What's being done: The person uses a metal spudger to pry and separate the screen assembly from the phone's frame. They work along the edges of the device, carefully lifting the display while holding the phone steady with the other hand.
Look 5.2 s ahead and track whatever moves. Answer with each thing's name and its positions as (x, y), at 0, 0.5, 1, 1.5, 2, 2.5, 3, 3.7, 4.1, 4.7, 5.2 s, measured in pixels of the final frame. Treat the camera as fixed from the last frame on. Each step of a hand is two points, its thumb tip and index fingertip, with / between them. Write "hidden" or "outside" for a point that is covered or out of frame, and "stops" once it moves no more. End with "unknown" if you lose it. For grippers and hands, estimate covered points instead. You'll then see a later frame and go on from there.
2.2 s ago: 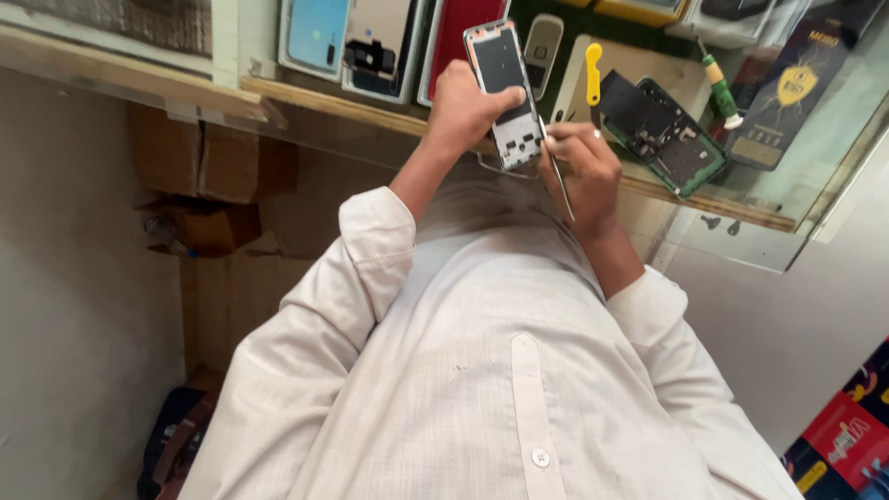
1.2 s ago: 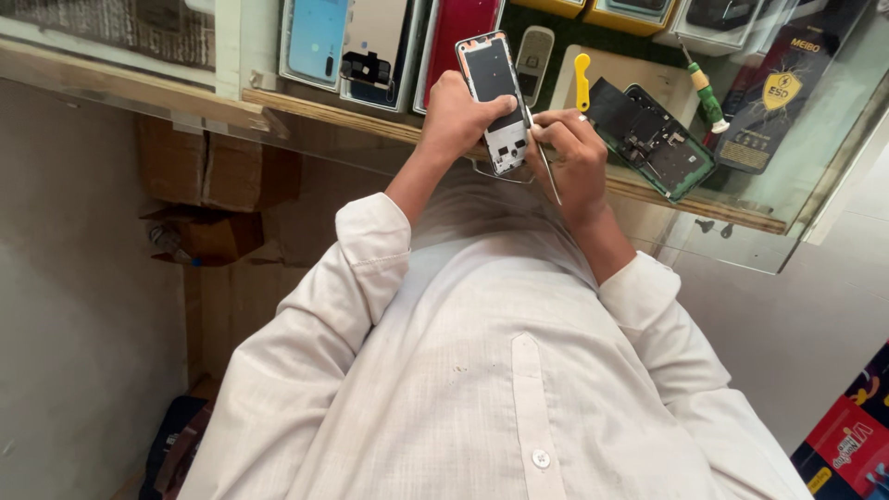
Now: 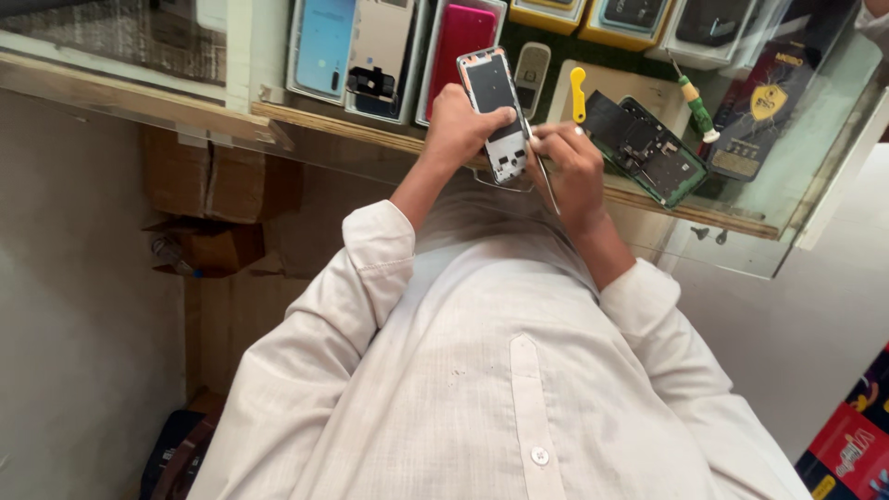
thin metal tweezer-like spudger: (540, 165) (539, 157) (541, 159) (538, 151) (536, 140) (539, 151) (533, 130) (535, 135) (533, 124) (537, 131) (532, 114)
right hand: (527, 146)/(535, 144) (528, 141)/(536, 139) (530, 139)/(536, 138) (529, 129)/(536, 131) (525, 124)/(532, 123) (525, 128)/(533, 128) (522, 114)/(530, 114) (525, 115)/(532, 110) (522, 107)/(532, 108) (521, 108)/(530, 107) (519, 99)/(529, 95)

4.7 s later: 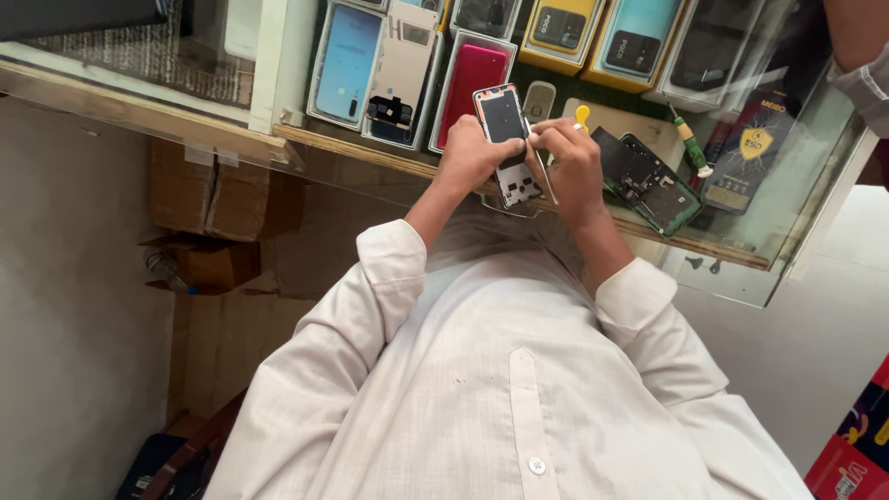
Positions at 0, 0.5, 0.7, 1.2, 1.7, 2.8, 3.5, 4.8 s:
thin metal tweezer-like spudger: (540, 161) (535, 145) (535, 149) (532, 138) (529, 136) (523, 135) (531, 135) (538, 129)
right hand: (525, 140)/(534, 139) (523, 131)/(533, 128) (522, 137)/(530, 128) (519, 125)/(527, 118) (518, 125)/(524, 117) (512, 114)/(521, 111) (519, 113)/(528, 114) (521, 106)/(528, 108)

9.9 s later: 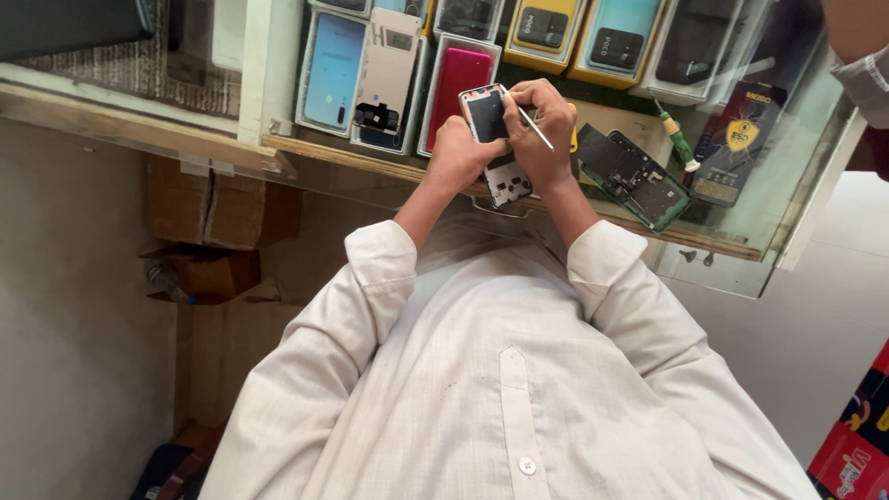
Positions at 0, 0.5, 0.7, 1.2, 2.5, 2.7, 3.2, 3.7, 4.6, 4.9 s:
thin metal tweezer-like spudger: (528, 119) (526, 123) (526, 123) (528, 118) (532, 130) (532, 130) (531, 122) (527, 122) (543, 154) (527, 132)
right hand: (507, 96)/(516, 101) (510, 100)/(516, 106) (508, 99)/(515, 105) (509, 96)/(516, 100) (516, 110)/(524, 110) (515, 108)/(522, 112) (512, 99)/(519, 103) (511, 99)/(519, 104) (525, 133)/(532, 136) (513, 110)/(521, 113)

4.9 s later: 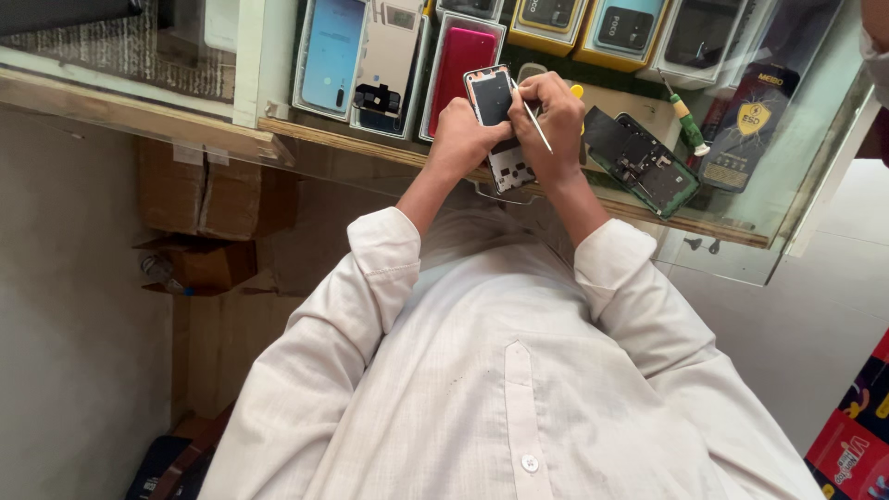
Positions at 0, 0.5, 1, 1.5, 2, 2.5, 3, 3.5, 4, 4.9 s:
thin metal tweezer-like spudger: (531, 117) (530, 113) (533, 116) (552, 196) (546, 188) (541, 174) (643, 132) (675, 103) (613, 139) (623, 104)
right hand: (516, 95)/(525, 97) (515, 89)/(522, 93) (517, 95)/(525, 98) (536, 171)/(543, 175) (530, 163)/(540, 166) (528, 149)/(536, 152) (632, 99)/(631, 111) (707, 90)/(680, 86) (618, 111)/(590, 108) (644, 80)/(605, 74)

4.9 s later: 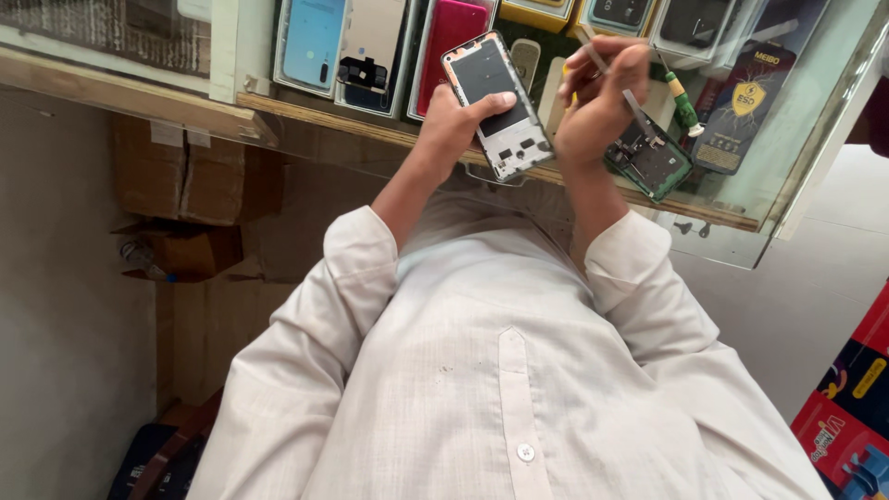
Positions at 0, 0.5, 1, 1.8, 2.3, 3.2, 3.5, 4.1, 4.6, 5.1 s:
phone frame with black and silver plate: (497, 107) (523, 124) (489, 95) (431, 143) (408, 155) (443, 144) (455, 144) (477, 233) (466, 177) (478, 144)
thin metal tweezer-like spudger: (617, 83) (657, 51) (678, 8) (597, 134) (536, 122) (532, 161) (553, 176) (608, 242) (629, 209) hidden
left hand: (506, 100)/(504, 98) (523, 108)/(538, 83) (488, 82)/(501, 69) (443, 138)/(439, 134) (418, 149)/(415, 145) (450, 139)/(447, 137) (461, 137)/(457, 137) (477, 226)/(487, 193) (476, 167)/(480, 156) (486, 138)/(489, 126)
right hand: (639, 58)/(599, 52) (701, 25)/(647, 9) outside (579, 108)/(574, 102) (514, 95)/(511, 88) (510, 136)/(511, 123) (535, 147)/(536, 128) (580, 224)/(574, 208) (627, 185)/(602, 171) (732, 240)/(651, 164)

